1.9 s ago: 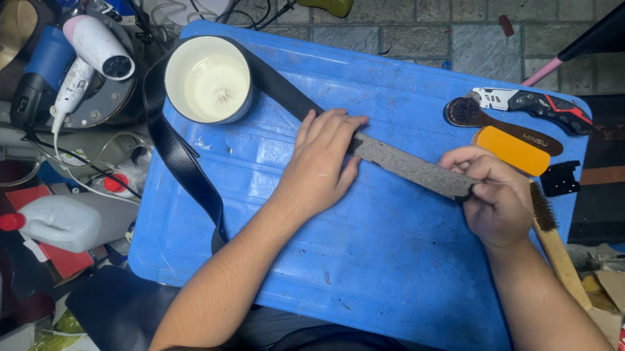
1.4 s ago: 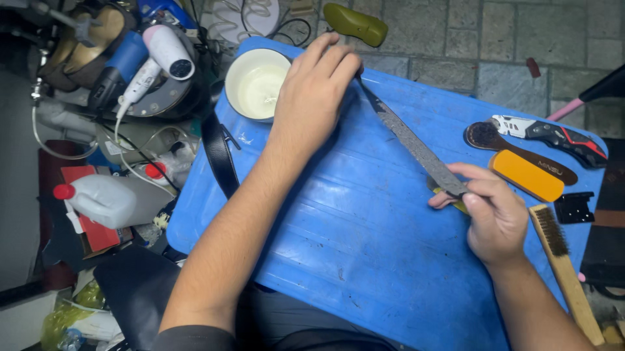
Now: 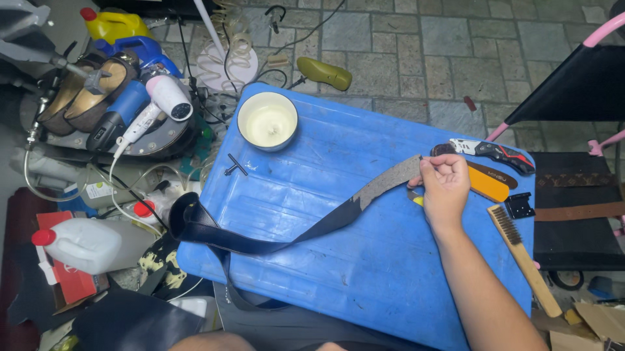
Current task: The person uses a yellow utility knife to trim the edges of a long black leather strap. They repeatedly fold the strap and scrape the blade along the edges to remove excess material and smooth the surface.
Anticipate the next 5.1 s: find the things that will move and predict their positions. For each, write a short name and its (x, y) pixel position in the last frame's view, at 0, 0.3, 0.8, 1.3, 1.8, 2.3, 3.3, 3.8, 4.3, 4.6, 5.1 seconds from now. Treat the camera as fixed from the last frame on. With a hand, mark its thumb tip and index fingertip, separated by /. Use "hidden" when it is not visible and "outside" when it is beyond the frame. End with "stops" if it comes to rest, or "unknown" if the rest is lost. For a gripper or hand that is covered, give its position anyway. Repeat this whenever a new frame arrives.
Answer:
long black leather strap: (269, 248) (263, 249) (243, 243) (245, 235) (260, 229) (258, 228) (258, 228) (256, 227) (258, 230) (258, 235) (261, 239)
yellow utility knife: (419, 200) (419, 200) (419, 200) (407, 208) (394, 216) (386, 212) stops
left hand: outside outside (360, 198)/(359, 177) (356, 194)/(360, 174) (368, 206)/(376, 188) (366, 205)/(365, 177) (364, 199)/(361, 182) (365, 199)/(360, 182) (362, 198)/(357, 182) (363, 200)/(356, 186) (364, 200)/(354, 190)
right hand: (424, 162)/(433, 160) (424, 164)/(434, 162) (427, 179)/(439, 168) (404, 216)/(405, 206) (377, 221)/(387, 208) (373, 218)/(376, 200) (375, 215)/(376, 199) (375, 214)/(378, 196) (371, 212)/(376, 196) stops

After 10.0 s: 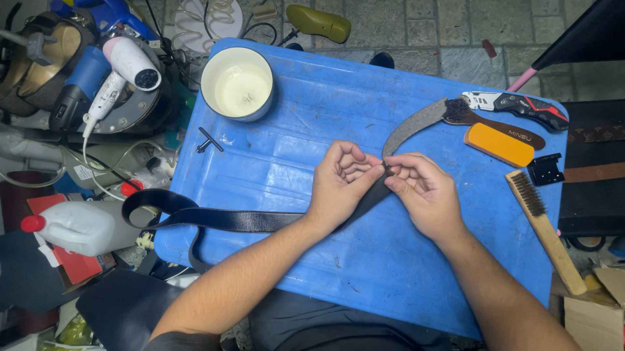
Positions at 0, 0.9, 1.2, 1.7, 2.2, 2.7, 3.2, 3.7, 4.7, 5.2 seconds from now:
long black leather strap: (262, 221) (262, 219) (265, 222) (269, 225) (274, 219) (265, 232) (261, 239) stops
yellow utility knife: hidden (404, 184) (417, 179) (440, 172) (455, 166) stops
left hand: (377, 170)/(361, 157) (379, 175)/(373, 148) (384, 173)/(374, 139) (382, 170)/(383, 142) (386, 174)/(386, 160) (382, 179)/(379, 171) (382, 180)/(379, 170) (375, 172)/(374, 172) (383, 180)/(382, 168) (382, 171)/(366, 166)
right hand: (389, 182)/(387, 161) (386, 180)/(389, 166) (390, 175)/(391, 159) (419, 163)/(430, 146) (394, 181)/(395, 169) (388, 187)/(381, 177) (388, 189)/(379, 183) (388, 192)/(378, 184) (395, 194)/(388, 192) (393, 188)/(382, 180)

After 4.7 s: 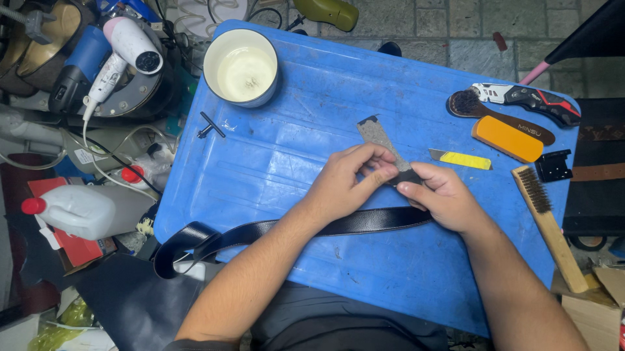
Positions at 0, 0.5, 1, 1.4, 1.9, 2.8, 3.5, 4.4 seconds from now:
yellow utility knife: (463, 160) (463, 160) (463, 160) (450, 162) (419, 185) (414, 181) (408, 179) (415, 177)
left hand: (391, 172)/(390, 160) (389, 163)/(373, 158) (383, 170)/(365, 146) (382, 169)/(384, 152) (385, 174)/(382, 142) (382, 171)/(376, 140) (380, 170)/(376, 140) (386, 174)/(389, 153)
right hand: (401, 187)/(394, 185) (399, 181)/(388, 172) (412, 183)/(409, 151) (438, 169)/(438, 154) (398, 189)/(400, 168) (394, 181)/(391, 161) (390, 181)/(388, 162) (396, 185)/(397, 161)

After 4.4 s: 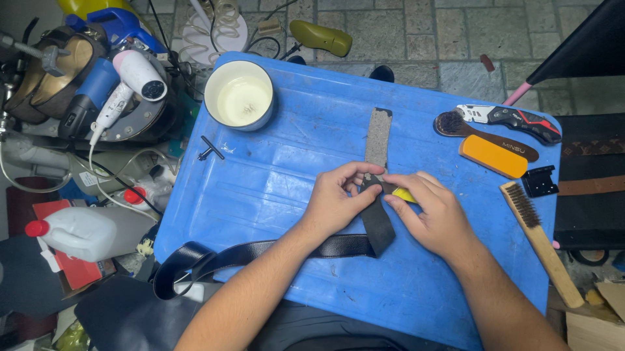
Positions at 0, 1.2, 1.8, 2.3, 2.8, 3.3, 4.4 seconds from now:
left hand: (378, 191)/(381, 171) (377, 185)/(362, 159) (379, 188)/(375, 159) (379, 187)/(373, 162) (379, 187)/(374, 162) (378, 188)/(370, 161) (377, 186)/(373, 157)

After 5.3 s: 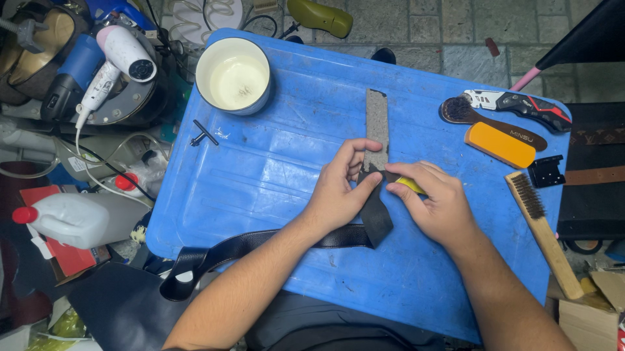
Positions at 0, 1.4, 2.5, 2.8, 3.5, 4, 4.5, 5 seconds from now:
yellow utility knife: (408, 183) (408, 183) (407, 183) (411, 183) (433, 176) (436, 163) stops
left hand: (380, 175)/(378, 145) (380, 179)/(379, 146) (379, 177)/(374, 145) (378, 176)/(374, 147) (381, 175)/(379, 152) (387, 180)/(384, 158) (382, 181)/(380, 169) (377, 174)/(376, 171)
right hand: (390, 186)/(390, 167) (390, 188)/(390, 170) (389, 186)/(390, 168) (393, 185)/(390, 169) (411, 179)/(410, 160) (387, 190)/(388, 169) (381, 195)/(378, 188) (380, 185)/(379, 179)

